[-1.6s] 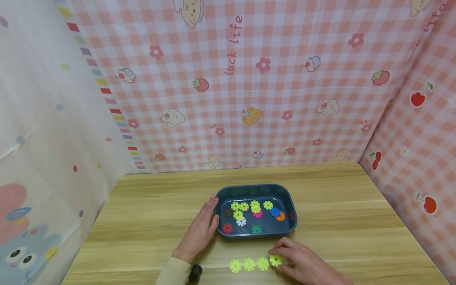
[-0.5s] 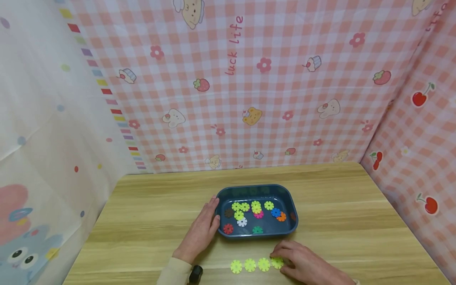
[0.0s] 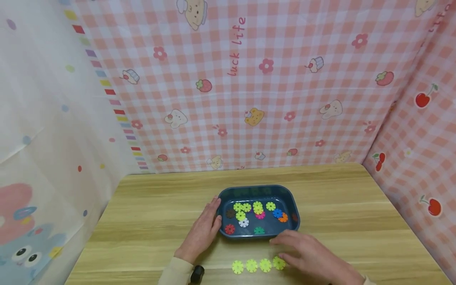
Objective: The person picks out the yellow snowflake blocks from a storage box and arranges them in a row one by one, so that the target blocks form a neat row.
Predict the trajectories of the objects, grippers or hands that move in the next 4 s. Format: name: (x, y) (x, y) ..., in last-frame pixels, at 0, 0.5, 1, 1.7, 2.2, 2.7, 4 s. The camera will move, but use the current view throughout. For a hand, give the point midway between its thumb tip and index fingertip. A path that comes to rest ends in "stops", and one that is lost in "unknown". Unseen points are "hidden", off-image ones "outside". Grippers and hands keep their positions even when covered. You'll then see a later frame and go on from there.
right hand: (270, 245) (263, 223) (251, 208) (240, 198) (240, 199) (242, 201) (244, 206)

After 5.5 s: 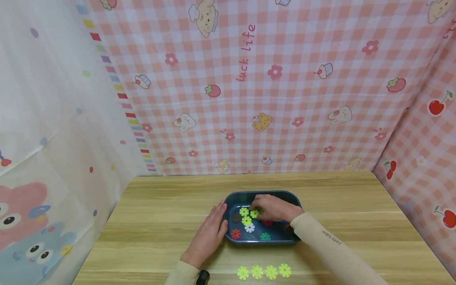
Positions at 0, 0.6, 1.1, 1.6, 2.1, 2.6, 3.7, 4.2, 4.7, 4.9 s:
yellow snowflake block: (254, 214) (257, 205) (262, 200) (269, 204) (275, 212) (282, 222) (293, 251) (294, 261) (298, 265) (299, 265)
right hand: (250, 211) (253, 204) (258, 199) (265, 203) (270, 210) (276, 220) (286, 248) (288, 258) (290, 261) (291, 263)

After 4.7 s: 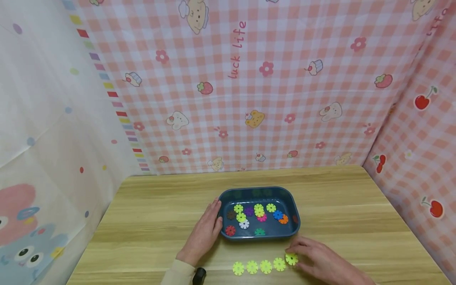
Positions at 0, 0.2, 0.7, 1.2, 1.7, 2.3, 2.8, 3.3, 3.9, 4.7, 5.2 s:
right hand: (284, 256) (285, 258) (285, 258) (285, 259) (281, 245) (268, 221) (254, 205) (240, 199) (237, 203) (234, 206) (235, 207)

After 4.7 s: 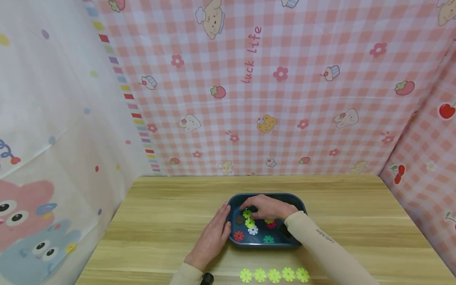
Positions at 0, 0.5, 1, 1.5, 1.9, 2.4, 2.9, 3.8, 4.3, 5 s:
yellow snowflake block: (247, 214) (247, 214) (249, 216) (249, 219) (249, 220) (250, 220) (250, 215) (252, 210) (256, 209) (265, 215)
right hand: (243, 211) (244, 212) (246, 215) (246, 216) (246, 217) (247, 217) (246, 213) (249, 208) (253, 207) (262, 212)

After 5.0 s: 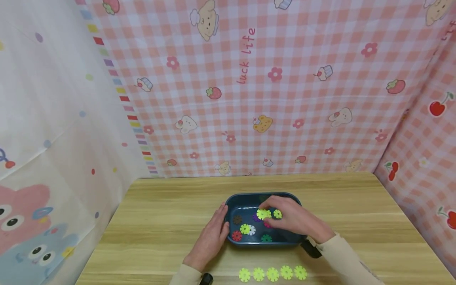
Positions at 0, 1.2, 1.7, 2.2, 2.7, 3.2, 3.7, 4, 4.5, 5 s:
yellow snowflake block: (262, 214) (286, 228) (304, 239) (314, 252) (316, 265) (315, 269) stops
right hand: (259, 212) (281, 226) (298, 235) (307, 248) (307, 262) (306, 263) (306, 265) (305, 262) (313, 243) (300, 234)

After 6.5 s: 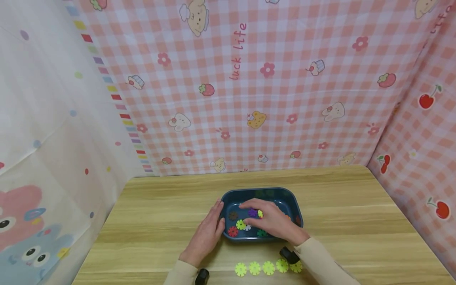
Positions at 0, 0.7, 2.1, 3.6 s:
yellow snowflake block: (241, 225) (241, 225) (241, 225) (246, 215)
right hand: (239, 210) (236, 216) (236, 223) (242, 212)

